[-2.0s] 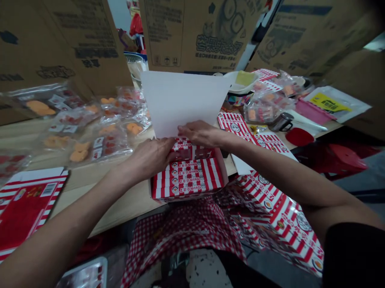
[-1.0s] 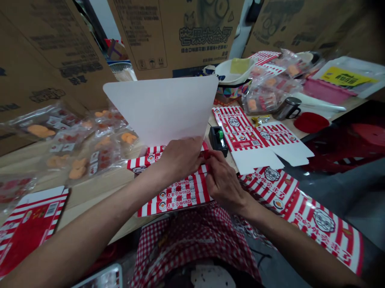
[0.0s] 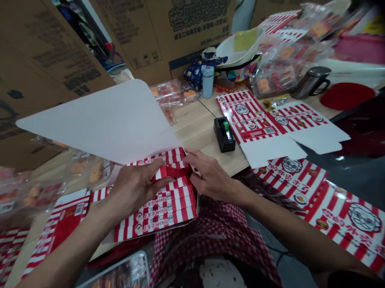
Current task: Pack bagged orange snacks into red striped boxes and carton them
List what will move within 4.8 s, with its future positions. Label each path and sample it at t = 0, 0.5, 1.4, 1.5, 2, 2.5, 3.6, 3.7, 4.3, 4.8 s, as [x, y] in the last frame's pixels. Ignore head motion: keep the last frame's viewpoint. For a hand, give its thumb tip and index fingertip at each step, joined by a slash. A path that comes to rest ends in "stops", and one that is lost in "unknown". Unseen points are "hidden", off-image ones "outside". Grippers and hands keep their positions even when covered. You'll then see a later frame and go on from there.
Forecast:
large striped carton with white-lined lid: [155, 194] [158, 201] [162, 201] [161, 202] [164, 195] [167, 192] [157, 196] [161, 194] [162, 194] [156, 164]
closed small red striped box: [143, 182] [144, 187] [146, 189] [146, 190] [147, 188] [154, 183] hidden hidden hidden hidden
left hand: [170, 177]/[162, 177] [181, 177]/[181, 172] [122, 197]/[127, 178] [124, 198]/[127, 176] [130, 224]/[136, 213] [139, 215]/[142, 208] [97, 215]/[113, 208] [92, 197]/[100, 185] [112, 178]/[128, 169] [117, 153]/[134, 151]
right hand: [193, 176]/[179, 169] [188, 177]/[180, 175] [152, 198]/[139, 182] [155, 197]/[140, 182] [136, 194]/[108, 194] [142, 184]/[123, 175] [148, 213]/[132, 194] [148, 201]/[137, 180] [172, 189]/[166, 166] [166, 132]/[163, 132]

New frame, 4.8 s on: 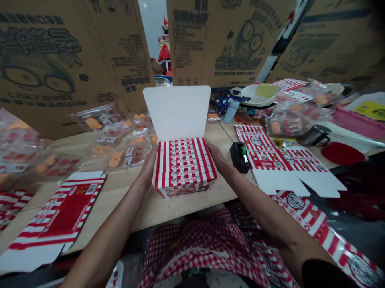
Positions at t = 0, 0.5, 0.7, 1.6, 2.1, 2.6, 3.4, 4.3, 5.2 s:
large striped carton with white-lined lid: [183, 164] [185, 162] [185, 162] [186, 163] [186, 166] [186, 167] [187, 163] [192, 152] [193, 152]
left hand: [160, 144]/[168, 148] [165, 150]/[165, 143] [168, 152]/[169, 145] [184, 176]/[182, 154] [182, 186]/[183, 168] [176, 185]/[180, 170] [190, 183]/[200, 170] [198, 167]/[207, 160] [201, 168]/[202, 165]
right hand: [204, 139]/[196, 139] [204, 146]/[202, 136] [199, 148]/[197, 140] [196, 160]/[193, 148] [206, 180]/[193, 165] [207, 179]/[197, 167] [220, 179]/[205, 165] [249, 160]/[249, 162] [243, 164]/[244, 167]

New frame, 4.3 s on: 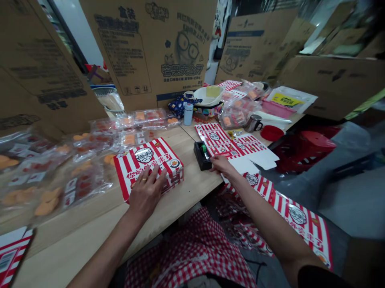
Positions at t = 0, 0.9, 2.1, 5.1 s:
large striped carton with white-lined lid: [149, 168] [149, 168] [146, 169] [297, 203]
left hand: [159, 182]/[167, 171] [161, 183]/[162, 179] [159, 182]/[160, 183] [225, 200]/[232, 198]
right hand: [209, 158]/[210, 160] [206, 163]/[206, 166] [163, 183]/[170, 163] [297, 193]/[295, 181]

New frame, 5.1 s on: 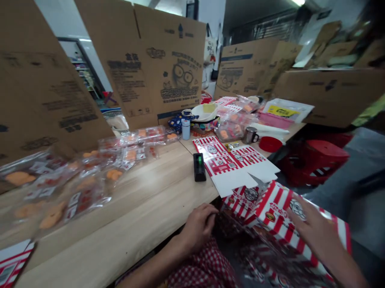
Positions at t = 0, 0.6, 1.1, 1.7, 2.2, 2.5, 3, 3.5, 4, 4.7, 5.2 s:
large striped carton with white-lined lid: [301, 224] hidden hidden [243, 212] stops
red striped folding box with barcode: [9, 268] [9, 268] outside outside [75, 240] [57, 263] [68, 259] [75, 269] [98, 225] [115, 223] [105, 272]
left hand: [215, 217]/[222, 215] outside outside [22, 282]/[30, 254] [79, 247]/[84, 222] [106, 254]/[101, 223] [91, 229]/[99, 225] [117, 233]/[113, 210] [93, 225]/[104, 219] [109, 227]/[117, 223] unknown
right hand: [295, 212]/[294, 199] [147, 226]/[147, 214] [144, 232]/[146, 216] [110, 212]/[103, 195] [135, 209]/[131, 195] [118, 229]/[123, 242] [136, 195]/[126, 192] [117, 221]/[121, 226] [144, 183]/[139, 186] [142, 179]/[143, 180] [135, 211]/[138, 215]

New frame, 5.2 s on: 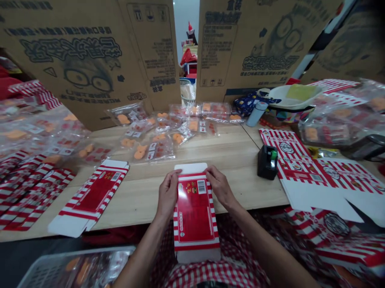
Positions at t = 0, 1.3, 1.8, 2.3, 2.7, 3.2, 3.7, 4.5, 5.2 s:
red striped folding box with barcode: [194, 210] [197, 224] [194, 223] [206, 164] [214, 166] [216, 165] [215, 166] [209, 168] [182, 184]
right hand: [206, 173]/[206, 177] [209, 191]/[210, 192] [206, 196]/[204, 200] [272, 159]/[273, 162] [275, 168]/[280, 171] [283, 168]/[288, 171] unknown

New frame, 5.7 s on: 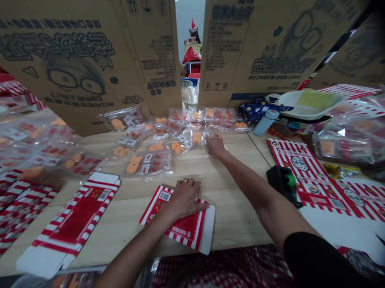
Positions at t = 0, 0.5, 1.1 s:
red striped folding box with barcode: [177, 218] [184, 217] outside
clear bag with orange snack: [206, 140] [236, 150] [256, 222]
left hand: [204, 200]/[200, 189] [190, 175]/[188, 175] [201, 221]/[195, 212]
right hand: [211, 150]/[207, 137] [255, 147]/[243, 136] [250, 164]/[244, 153]

